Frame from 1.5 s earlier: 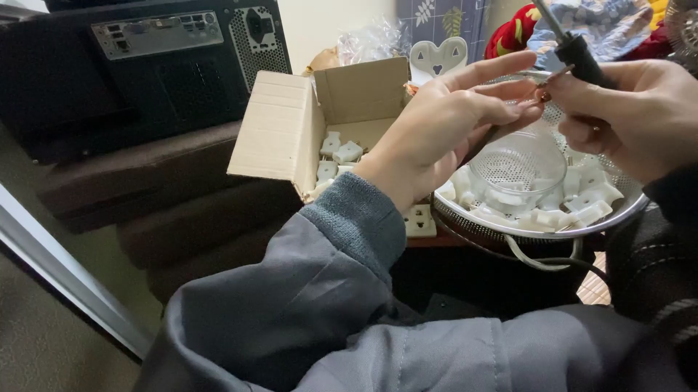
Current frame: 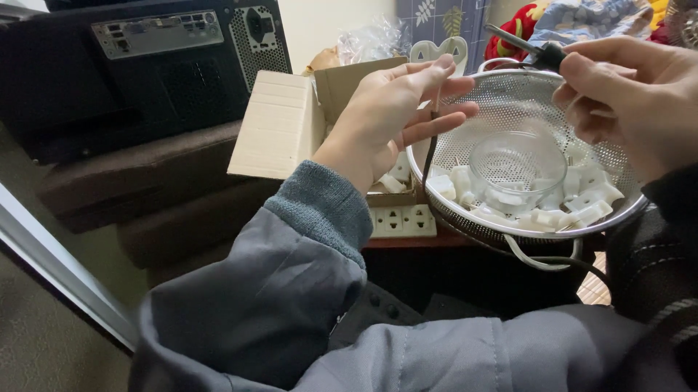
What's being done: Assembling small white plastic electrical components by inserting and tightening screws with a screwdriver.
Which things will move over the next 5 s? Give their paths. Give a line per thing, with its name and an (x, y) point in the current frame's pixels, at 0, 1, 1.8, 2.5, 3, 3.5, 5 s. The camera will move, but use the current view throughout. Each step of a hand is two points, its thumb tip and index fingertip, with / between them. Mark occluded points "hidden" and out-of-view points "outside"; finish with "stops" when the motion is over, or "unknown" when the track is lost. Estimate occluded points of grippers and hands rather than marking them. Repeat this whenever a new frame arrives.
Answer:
black-handled screwdriver: (549, 57) (529, 88) (537, 93) (533, 98) (540, 93) stops
dark power cord with metal plug pins: (428, 163) (436, 177) (432, 177) (433, 176) (430, 174) (430, 176) (425, 172)
left hand: (443, 64)/(450, 69) (446, 91)/(461, 97) (451, 93)/(461, 101) (453, 93)/(464, 103) (456, 93)/(465, 98) (458, 90)/(466, 96) (445, 91)/(454, 94)
right hand: (575, 64)/(565, 56) (559, 74)/(554, 86) (569, 64)/(569, 99) (571, 70)/(556, 96) (583, 56)/(563, 87) (577, 61)/(557, 92) (583, 62)/(566, 87)

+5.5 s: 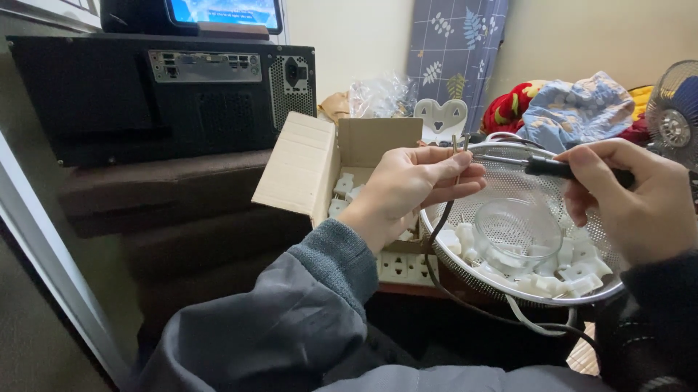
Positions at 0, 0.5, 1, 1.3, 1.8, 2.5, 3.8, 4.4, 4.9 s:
black-handled screwdriver: (542, 166) (544, 170) (534, 171) (541, 166) (547, 160) (578, 147) (544, 161) (545, 170) (593, 137)
dark power cord with metal plug pins: (438, 226) (438, 225) (435, 224) (439, 224) (442, 232) (442, 235) (443, 232) (442, 233) (442, 241)
left hand: (463, 159)/(468, 163) (468, 164)/(474, 165) (461, 162)/(467, 162) (463, 162)/(471, 157) (462, 165)/(473, 165) (466, 165)/(473, 165) (461, 159)/(475, 161) (462, 163)/(473, 162) (504, 195)/(500, 209)
right hand: (578, 154)/(565, 168) (610, 127)/(568, 168) (585, 141)/(551, 168) (605, 133)/(561, 152) (580, 162)/(594, 125) (637, 132)/(611, 145) (582, 149)/(573, 155) (596, 139)/(570, 155) (653, 138)/(629, 140)

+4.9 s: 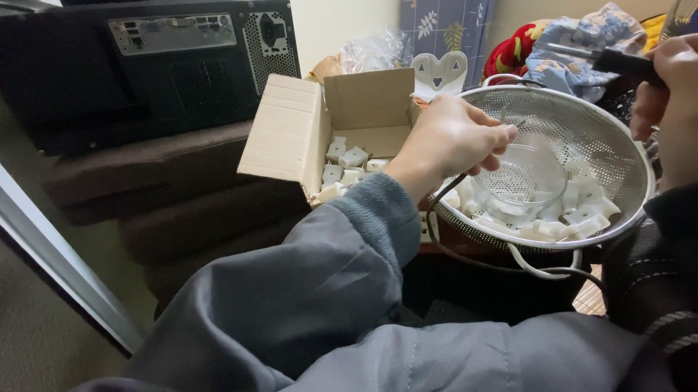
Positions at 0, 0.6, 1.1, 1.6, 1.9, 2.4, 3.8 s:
black-handled screwdriver: (611, 61) (602, 71) (589, 81) (590, 84) (593, 83) (588, 86) (578, 119)
left hand: (512, 132)/(508, 149) (510, 149)/(510, 143) (501, 135)/(508, 129) (499, 137)/(505, 131) (496, 130)/(499, 128) (494, 129)/(499, 125) (491, 127)/(495, 116)
right hand: (681, 53)/(651, 59) (663, 59)/(645, 67) (647, 68)/(633, 75) (649, 69)/(635, 74) (654, 70)/(638, 74) (649, 72)/(631, 79) (627, 87)/(612, 111)

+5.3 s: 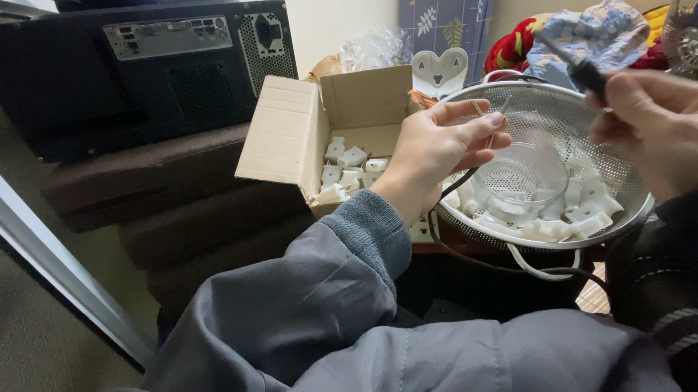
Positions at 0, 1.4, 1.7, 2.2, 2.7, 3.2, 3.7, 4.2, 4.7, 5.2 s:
black-handled screwdriver: (583, 73) (548, 110) (545, 115) (543, 111) (557, 112) (561, 107) (555, 105) stops
left hand: (495, 119)/(486, 108) (478, 119)/(472, 102) (458, 114)/(462, 98) (463, 114)/(465, 99) (476, 111)/(477, 95) (460, 105)/(463, 88) (470, 104)/(470, 83) (477, 103)/(476, 85) (469, 99)/(471, 81) (473, 95)/(473, 79)
right hand: (618, 82)/(600, 77) (585, 101)/(548, 130) (587, 101)/(570, 117) (573, 112)/(578, 99) (634, 64)/(581, 96) (608, 88)/(591, 98) (605, 82)/(590, 91) (615, 72)/(592, 94) (591, 98)/(588, 93) (594, 93)/(588, 110)

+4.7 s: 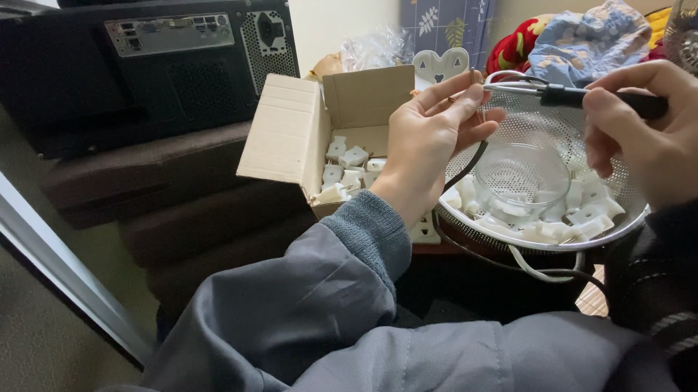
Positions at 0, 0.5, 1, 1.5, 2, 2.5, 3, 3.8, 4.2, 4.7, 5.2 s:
black-handled screwdriver: (556, 96) (559, 99) (565, 100) (566, 102) (567, 103) (558, 99) (561, 103) (619, 71) (600, 82) (570, 100) (568, 102)
dark power cord with metal plug pins: (459, 176) (454, 178) (456, 178) (456, 178) (454, 179) (450, 178) (453, 178) (457, 196) (452, 200) (447, 176) (445, 177)
left hand: (475, 95)/(477, 78) (479, 91)/(479, 76) (481, 93)/(481, 74) (483, 92)/(485, 75) (486, 98)/(487, 81) (474, 97)/(475, 79) (481, 98)/(481, 81) (514, 138)/(513, 128) (501, 150)/(514, 97) (469, 115)/(462, 79) (468, 112)/(474, 99)
right hand: (599, 96)/(596, 91) (602, 91)/(596, 109) (606, 86)/(594, 97) (603, 108)/(610, 93) (652, 52)/(608, 98) (599, 85)/(601, 101) (612, 75)/(592, 95) (670, 64)/(664, 70) (645, 72)/(646, 76) (615, 86)/(608, 94) (610, 89)/(602, 99)

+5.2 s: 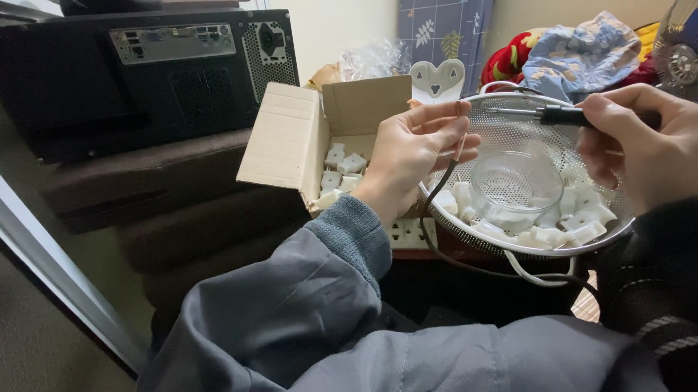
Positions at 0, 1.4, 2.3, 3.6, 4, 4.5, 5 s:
black-handled screwdriver: (556, 114) (549, 124) (544, 124) (551, 112) (548, 113) (548, 118) (538, 123)
dark power cord with metal plug pins: (440, 185) (437, 187) (435, 188) (425, 192) (420, 207) (419, 204) (416, 201)
right hand: (596, 103)/(589, 112) (588, 107)/(587, 102) (593, 105)/(587, 95) (600, 99)/(595, 98) (598, 100)/(590, 99) (591, 90)/(588, 125) (579, 119)/(578, 121)

